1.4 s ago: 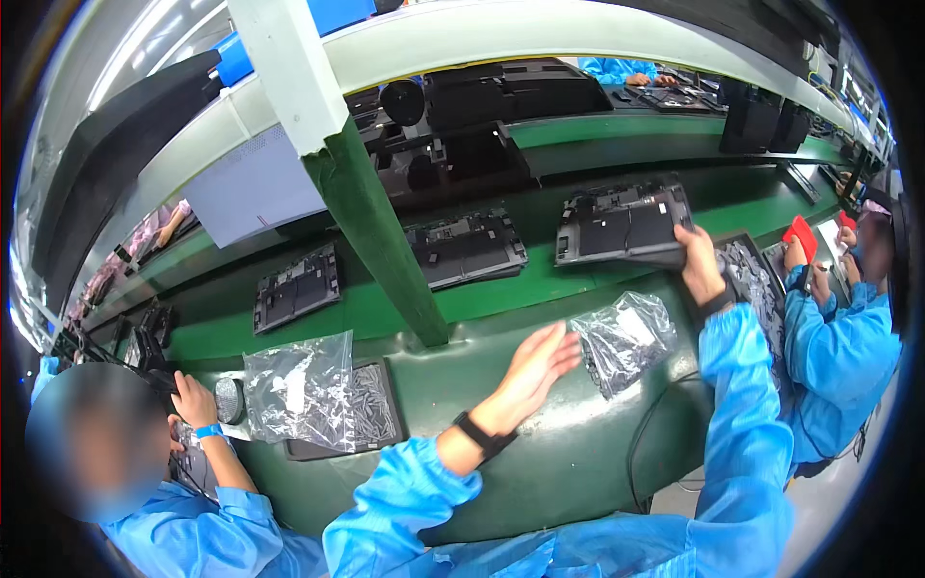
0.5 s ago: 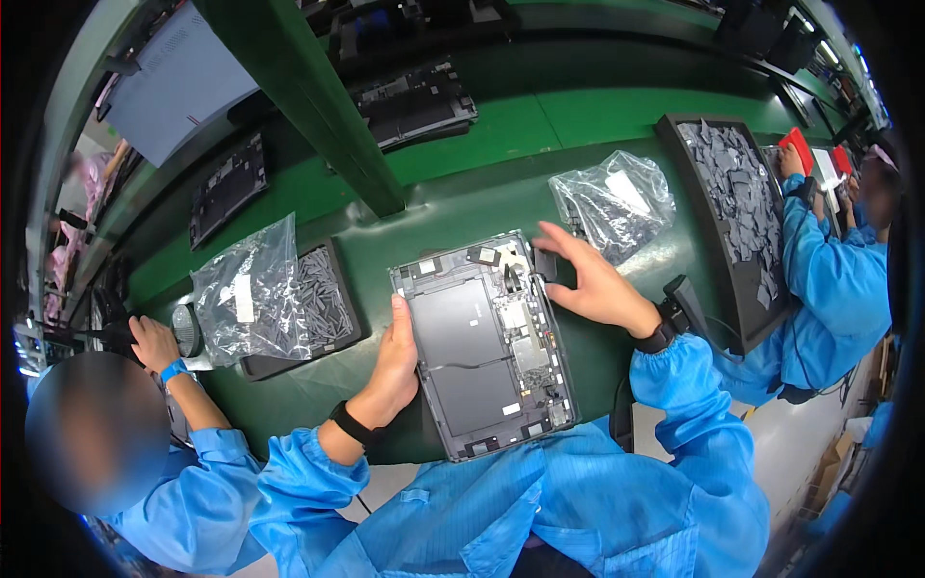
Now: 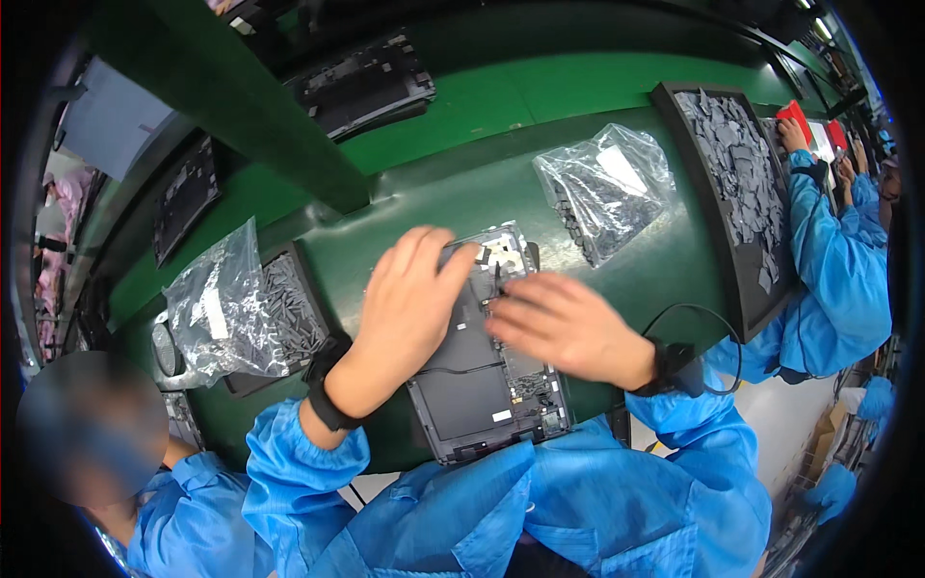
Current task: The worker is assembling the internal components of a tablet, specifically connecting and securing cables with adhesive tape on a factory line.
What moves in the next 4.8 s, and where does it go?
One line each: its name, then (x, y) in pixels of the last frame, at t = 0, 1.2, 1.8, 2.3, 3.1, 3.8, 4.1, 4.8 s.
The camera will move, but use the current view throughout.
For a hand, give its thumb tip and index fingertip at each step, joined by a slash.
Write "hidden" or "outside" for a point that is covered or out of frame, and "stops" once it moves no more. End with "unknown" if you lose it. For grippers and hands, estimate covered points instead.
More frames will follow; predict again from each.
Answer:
small dark plastic piece: hidden hidden hidden (547, 227) (519, 223) hidden hidden (492, 291)
left hand: (447, 287)/(466, 249) (426, 404)/(420, 370) (292, 322)/(289, 318) (294, 322)/(289, 318) (291, 318)/(286, 316) (409, 333)/(409, 319) (424, 334)/(426, 319) (464, 321)/(459, 283)
right hand: (529, 337)/(496, 319) (567, 208)/(567, 205) (566, 204)/(563, 193) (551, 226)/(545, 223) (522, 233)/(517, 218) (522, 235)/(511, 219) (527, 240)/(509, 222) (505, 290)/(497, 275)

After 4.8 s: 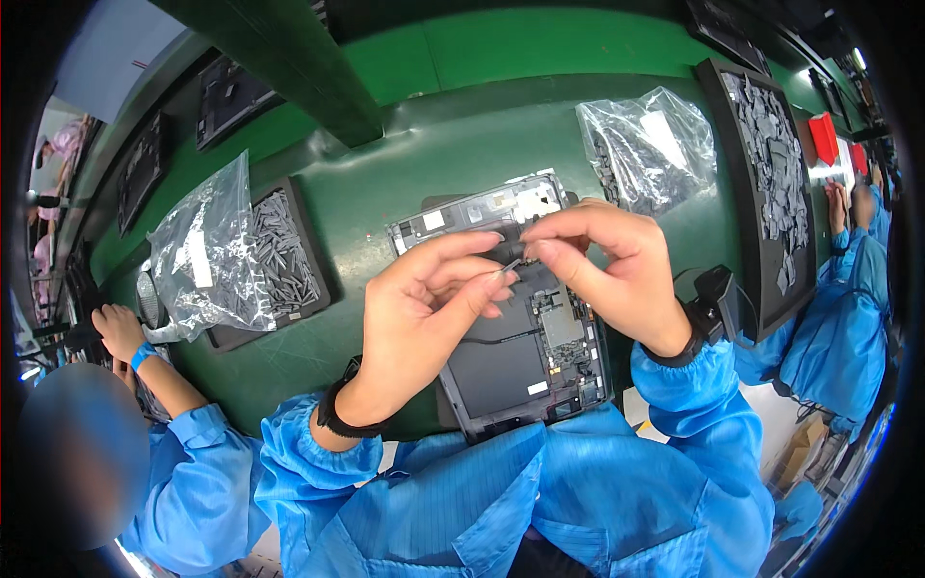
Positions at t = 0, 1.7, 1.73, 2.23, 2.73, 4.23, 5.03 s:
left hand: (490, 280)/(487, 234) (513, 192)/(503, 188) (513, 192)/(502, 189) (498, 199)/(495, 201) (502, 192)/(493, 187) (510, 185)/(513, 167) (507, 192)/(515, 178)
right hand: (542, 248)/(534, 230) (545, 185)/(547, 177) (544, 182)/(547, 174) (546, 192)/(554, 186) (545, 189)/(543, 182) (559, 244)/(549, 221) (572, 237)/(550, 216)

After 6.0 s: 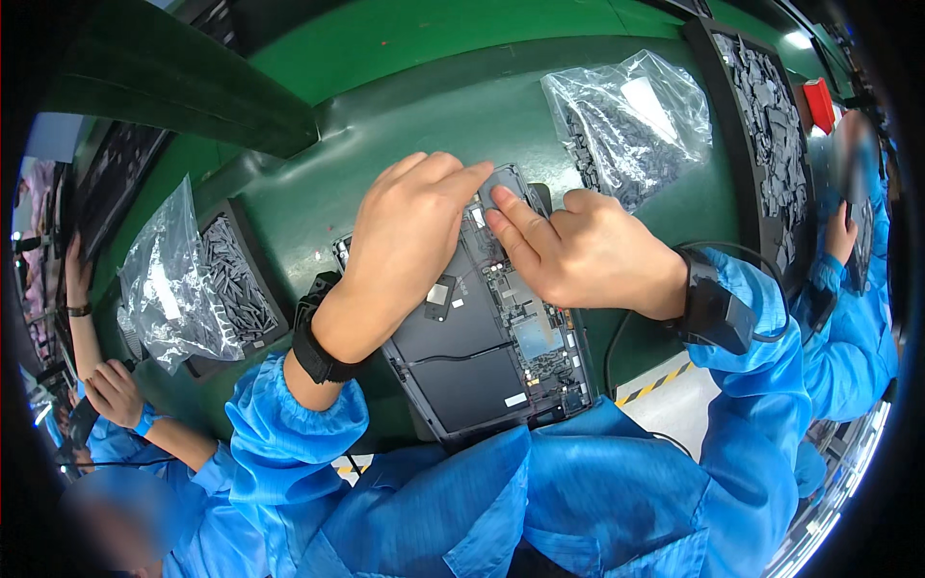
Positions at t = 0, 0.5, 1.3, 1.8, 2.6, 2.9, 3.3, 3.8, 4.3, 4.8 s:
open gray tablet chassis: (471, 312) (478, 318) (470, 368) (445, 40) outside stops
open gray tablet chassis with red wires: outside outside outside outside outside outside outside (542, 228) (466, 343) (470, 331)
left hand: (458, 195)/(480, 168) (458, 202)/(486, 170) (425, 366)/(425, 316) (456, 106)/(443, 77) (427, 254)/(443, 225) (437, 248)/(459, 225) (523, 181)/(534, 157) (369, 193)/(442, 155) (346, 292)/(401, 274) (433, 278)/(432, 231)
right hand: (537, 241)/(517, 208) (535, 245)/(510, 209) (557, 283)/(562, 208) (628, 95)/(611, 54) outside outside outside (621, 357)/(636, 287) (530, 251)/(509, 214) (529, 351)/(513, 327)

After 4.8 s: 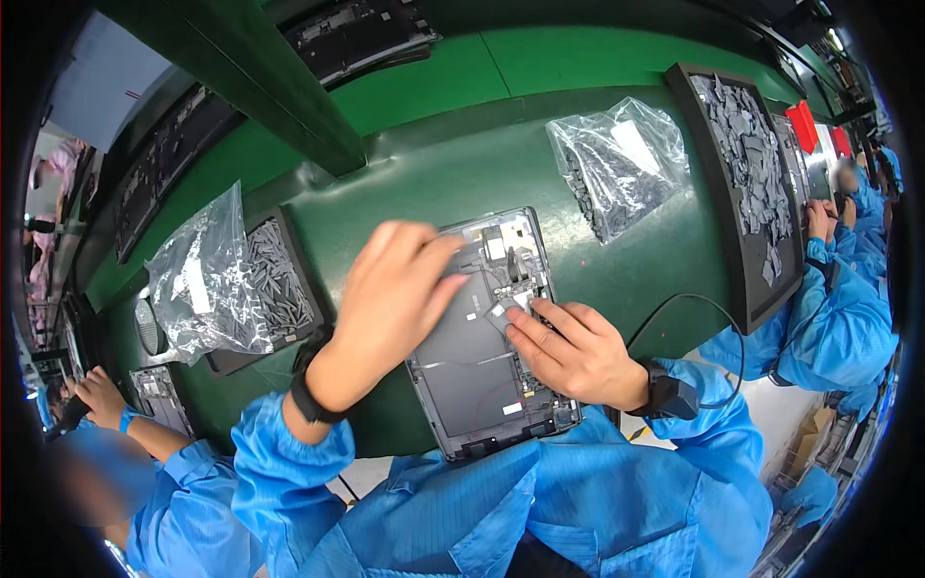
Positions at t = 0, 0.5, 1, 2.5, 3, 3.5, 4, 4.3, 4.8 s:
small dark plastic piece: hidden hidden hidden (523, 211) (525, 215) (525, 217) (500, 247) (489, 279) (497, 281)
thin gray strip: hidden hidden hidden hidden hidden hidden (460, 282) (484, 289) (488, 285)
left hand: (455, 285)/(457, 243) (488, 268)/(480, 234) (337, 296)/(329, 292) (282, 310)/(278, 309) (275, 308)/(275, 300) (343, 306)/(346, 285) (441, 295)/(438, 253) (465, 293)/(457, 258) (478, 293)/(475, 263)
right hand: (536, 354)/(522, 330) (595, 211)/(592, 202) (569, 179)/(576, 178) (529, 221)/(523, 205) (530, 223)/(524, 209) (533, 225)/(521, 207) (514, 257)/(506, 239) (504, 289)/(489, 271) (511, 287)/(509, 271)

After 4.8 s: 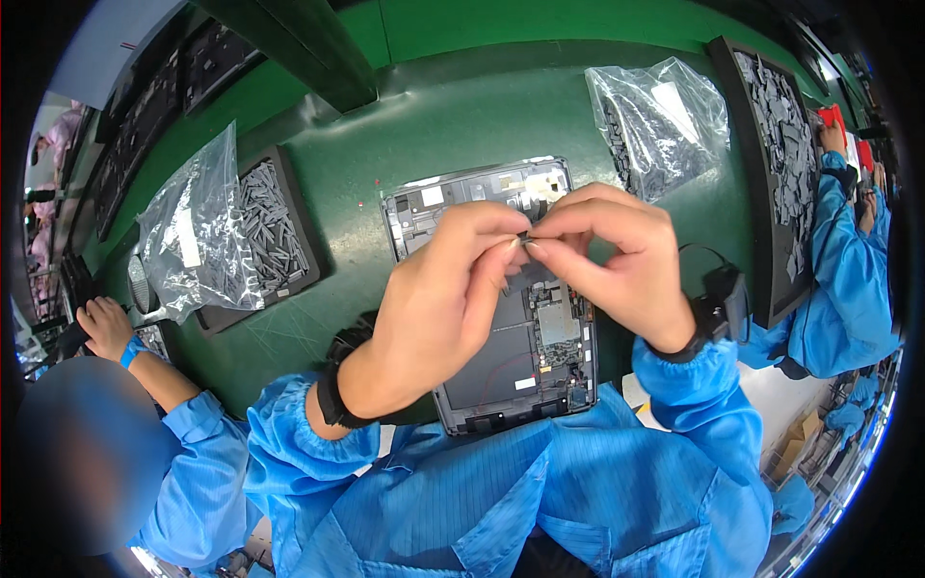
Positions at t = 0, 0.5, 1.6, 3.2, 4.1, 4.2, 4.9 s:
left hand: (504, 249)/(504, 213) (496, 158)/(504, 143) (505, 178)/(506, 177) (510, 177)/(520, 161) (498, 180)/(530, 160) (500, 181)/(531, 161) (432, 339)/(428, 292)
right hand: (543, 246)/(543, 227) (572, 177)/(573, 174) (554, 176)/(556, 169) (565, 236)/(560, 216) (564, 235)/(558, 217) (561, 239)/(558, 220) (575, 301)/(592, 231)

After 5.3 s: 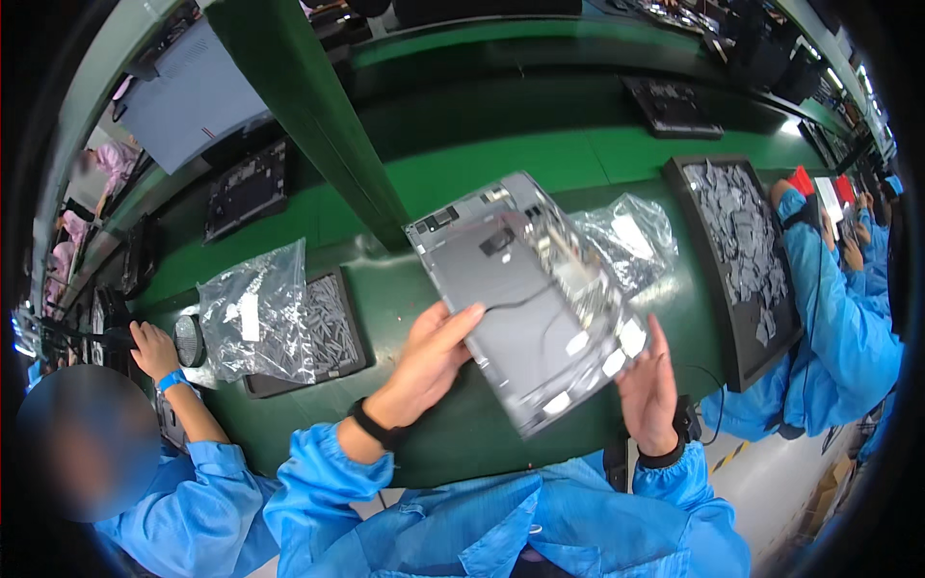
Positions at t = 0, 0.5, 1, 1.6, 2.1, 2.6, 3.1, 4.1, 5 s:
open gray tablet chassis with red wires: (526, 301) (483, 150) (442, 150) stops
open gray tablet chassis: (672, 108) (672, 108) (672, 108) (657, 95) (621, 203) (516, 355) (514, 379) stops
left hand: (483, 306)/(491, 296) (479, 281)/(483, 261) (427, 339)/(437, 322) (450, 307)/(456, 293) (542, 232)/(544, 216) (437, 280)/(457, 282) (492, 304)/(499, 305) (384, 317)/(387, 308) (319, 354)/(317, 349)
right hand: (655, 356)/(641, 313) (547, 149)/(535, 139) (608, 109)/(609, 112) (647, 105)/(654, 117) (625, 248)/(646, 232) (664, 353)/(660, 345) (543, 318)/(534, 285) (566, 376)/(553, 363) (598, 281)/(594, 276)

